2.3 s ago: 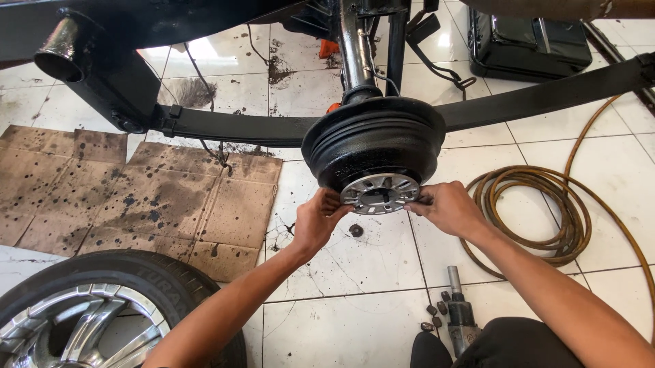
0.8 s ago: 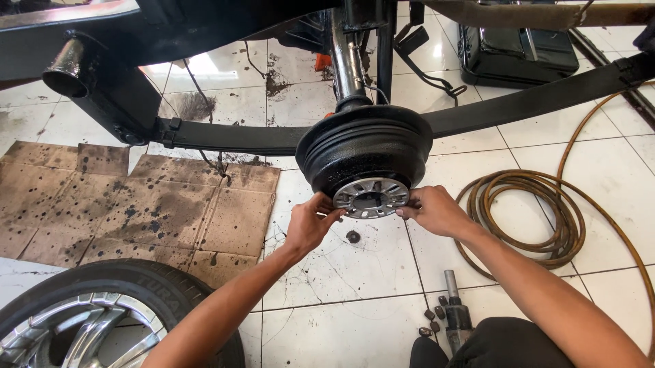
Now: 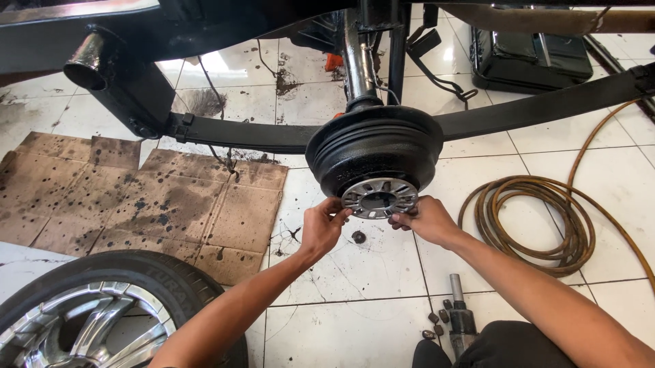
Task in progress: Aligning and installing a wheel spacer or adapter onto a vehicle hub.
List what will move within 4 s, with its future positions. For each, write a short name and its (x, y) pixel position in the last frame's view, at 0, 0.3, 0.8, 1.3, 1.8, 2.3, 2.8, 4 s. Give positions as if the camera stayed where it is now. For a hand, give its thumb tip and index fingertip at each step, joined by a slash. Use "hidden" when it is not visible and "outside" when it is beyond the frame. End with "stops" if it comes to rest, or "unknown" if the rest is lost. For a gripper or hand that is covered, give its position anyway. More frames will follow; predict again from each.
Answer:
left hand: (348, 210)/(346, 204) (349, 211)/(347, 205) (350, 211)/(345, 201) (347, 207)/(344, 197) (349, 207)/(347, 200) (366, 188)/(359, 177) (353, 194)/(347, 187) (362, 217)/(354, 212)
right hand: (393, 216)/(392, 219) (394, 216)/(395, 219) (411, 203)/(417, 193) (404, 184)/(407, 177) (411, 190)/(415, 178) (407, 192)/(411, 181) (410, 192)/(413, 181) (395, 213)/(397, 211)

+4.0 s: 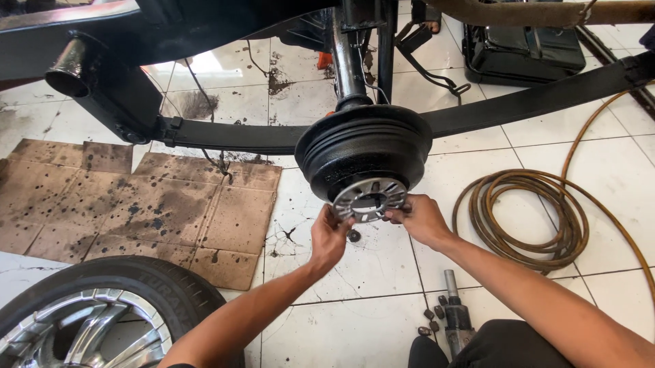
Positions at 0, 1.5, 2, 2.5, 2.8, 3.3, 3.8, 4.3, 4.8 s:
left hand: (354, 220)/(346, 215) (343, 211)/(338, 201) (342, 211)/(339, 202) (342, 211)/(339, 203) (342, 210)/(338, 203) (341, 209)/(338, 200) (342, 208)/(339, 199) (343, 208)/(339, 200) (341, 211)/(338, 205)

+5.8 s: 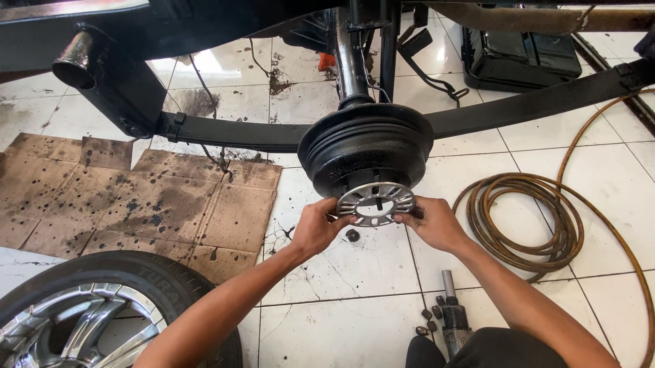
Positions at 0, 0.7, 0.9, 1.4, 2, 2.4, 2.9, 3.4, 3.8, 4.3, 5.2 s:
left hand: (356, 221)/(346, 215) (345, 209)/(341, 205) (345, 207)/(340, 202) (345, 206)/(338, 199) (346, 211)/(338, 199) (348, 211)/(339, 200) (348, 216)/(341, 199) (348, 216)/(341, 202) (347, 207)/(341, 201) (345, 205)/(342, 199) (346, 201)/(342, 193)
right hand: (396, 217)/(398, 213) (398, 213)/(404, 208) (398, 210)/(406, 207) (399, 207)/(404, 201) (399, 206)/(404, 204) (389, 214)/(395, 205) (387, 211)/(395, 206) (388, 212)/(393, 206) (390, 212)/(393, 209) (397, 210)/(396, 208) (393, 205)/(401, 202)

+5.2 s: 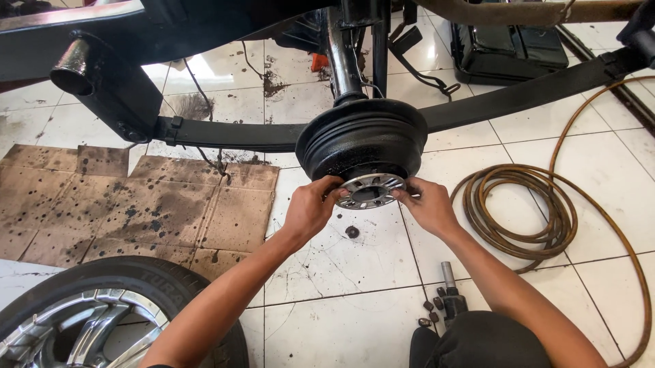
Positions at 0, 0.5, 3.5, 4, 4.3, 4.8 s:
silver slotted wheel spacer: (369, 191) (375, 190) hidden hidden hidden (412, 231)
right hand: (393, 194)/(400, 192) (392, 203)/(393, 194) (457, 179)/(461, 179) (439, 170)/(440, 169) (439, 179)/(442, 180) (469, 123)/(473, 124)

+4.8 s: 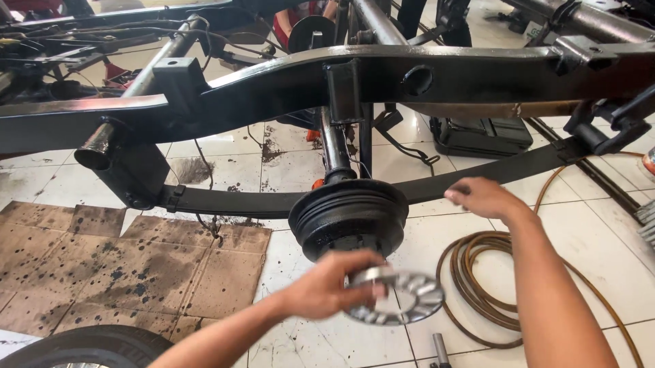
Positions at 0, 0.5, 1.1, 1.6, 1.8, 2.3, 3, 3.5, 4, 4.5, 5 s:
silver slotted wheel spacer: (395, 296) (375, 199) (367, 218) (368, 220) (367, 221) (360, 267) (360, 258) stops
left hand: (381, 292)/(388, 274) (339, 190)/(344, 177) (333, 212)/(336, 197) (334, 214)/(337, 198) (335, 214)/(337, 199) (345, 266)/(332, 259) (348, 256)/(331, 246) (339, 261)/(335, 243) stops
right hand: (443, 193)/(447, 193) (403, 210)/(402, 198) (396, 230)/(394, 213) (396, 232)/(395, 215) (396, 232)/(395, 218) (386, 272)/(385, 263) (385, 257)/(393, 261) (385, 258)/(391, 262) stops

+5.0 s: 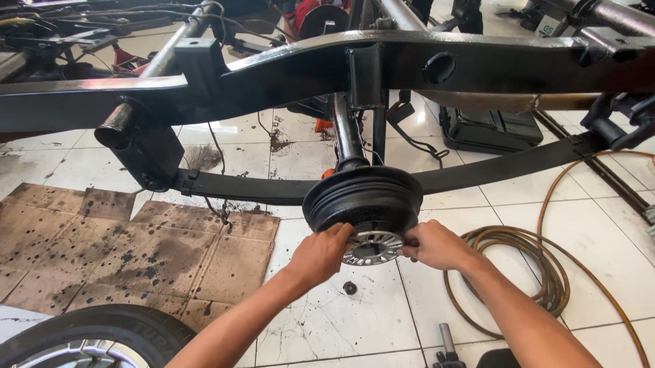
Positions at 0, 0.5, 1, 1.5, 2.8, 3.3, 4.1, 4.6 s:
left hand: (350, 247)/(349, 234) (358, 249)/(348, 244) (356, 242)/(345, 236) (357, 244)/(348, 236) (358, 243)/(345, 236) (357, 242)/(345, 235) (347, 254)/(335, 251) (347, 260)/(340, 257)
right hand: (401, 250)/(405, 251) (402, 246)/(406, 241) (401, 242)/(403, 237) (405, 244)/(405, 238) (402, 241)/(403, 237) (405, 249)/(412, 249) stops

